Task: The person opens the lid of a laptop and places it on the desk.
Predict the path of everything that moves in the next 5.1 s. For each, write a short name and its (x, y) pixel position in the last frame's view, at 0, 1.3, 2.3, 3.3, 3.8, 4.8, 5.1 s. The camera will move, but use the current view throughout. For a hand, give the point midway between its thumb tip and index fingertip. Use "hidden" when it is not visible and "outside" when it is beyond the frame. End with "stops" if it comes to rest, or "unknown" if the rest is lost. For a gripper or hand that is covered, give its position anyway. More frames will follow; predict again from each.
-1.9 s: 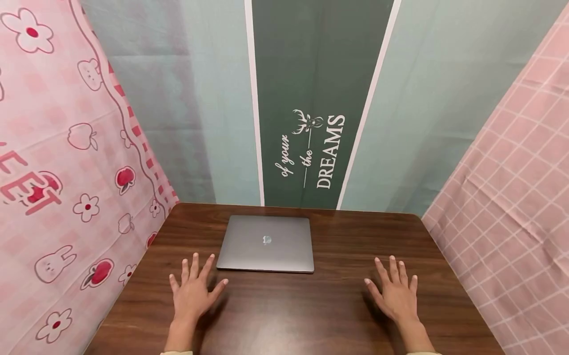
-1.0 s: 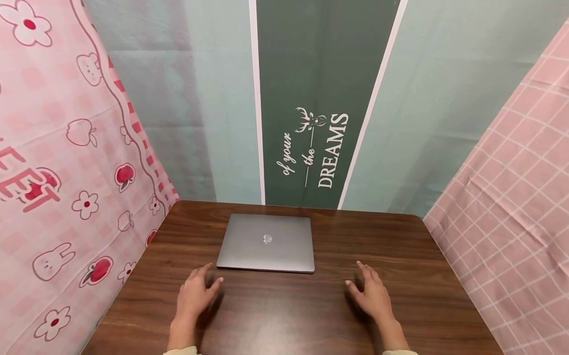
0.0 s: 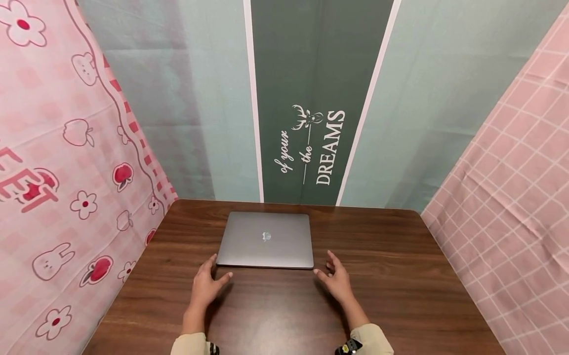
right hand: (328, 263) (313, 261) (312, 262) (313, 260) (312, 260) (316, 262) (319, 259)

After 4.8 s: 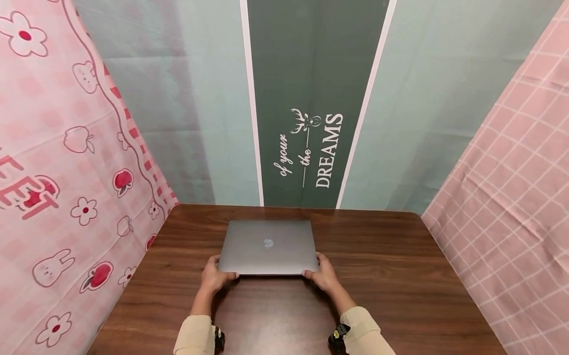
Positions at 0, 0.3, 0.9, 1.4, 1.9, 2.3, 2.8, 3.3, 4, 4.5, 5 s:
gray laptop: (269, 248) (269, 244) (275, 249) (288, 259) (297, 260) (302, 261) stops
left hand: (232, 268) (232, 268) (235, 275) (249, 283) (259, 283) (265, 283) stops
right hand: (316, 265) (319, 262) (326, 268) (341, 280) (350, 282) (355, 284) (355, 286) (354, 287) (354, 290) (354, 290) (345, 285)

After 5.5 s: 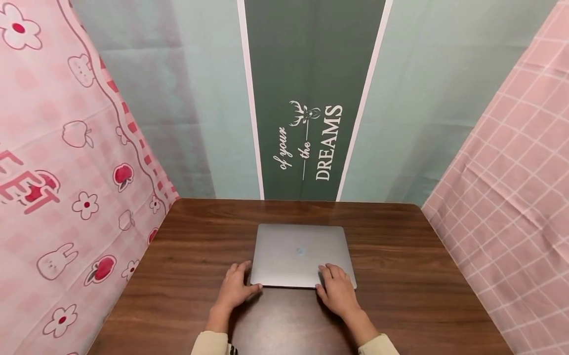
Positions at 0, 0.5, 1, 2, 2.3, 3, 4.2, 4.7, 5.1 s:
right hand: (325, 279) (315, 277) (311, 279) (306, 281) (306, 282) (307, 279) (308, 264) (309, 254) (309, 243)

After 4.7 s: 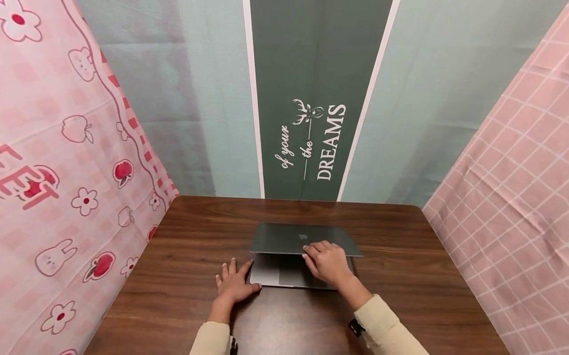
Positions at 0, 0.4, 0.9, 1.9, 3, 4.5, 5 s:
gray laptop: (302, 254) (302, 254) (303, 255) (303, 248) (303, 242) (303, 235) (303, 234)
right hand: (310, 254) (311, 244) (311, 233) (311, 213) (313, 200) (314, 182) (314, 181)

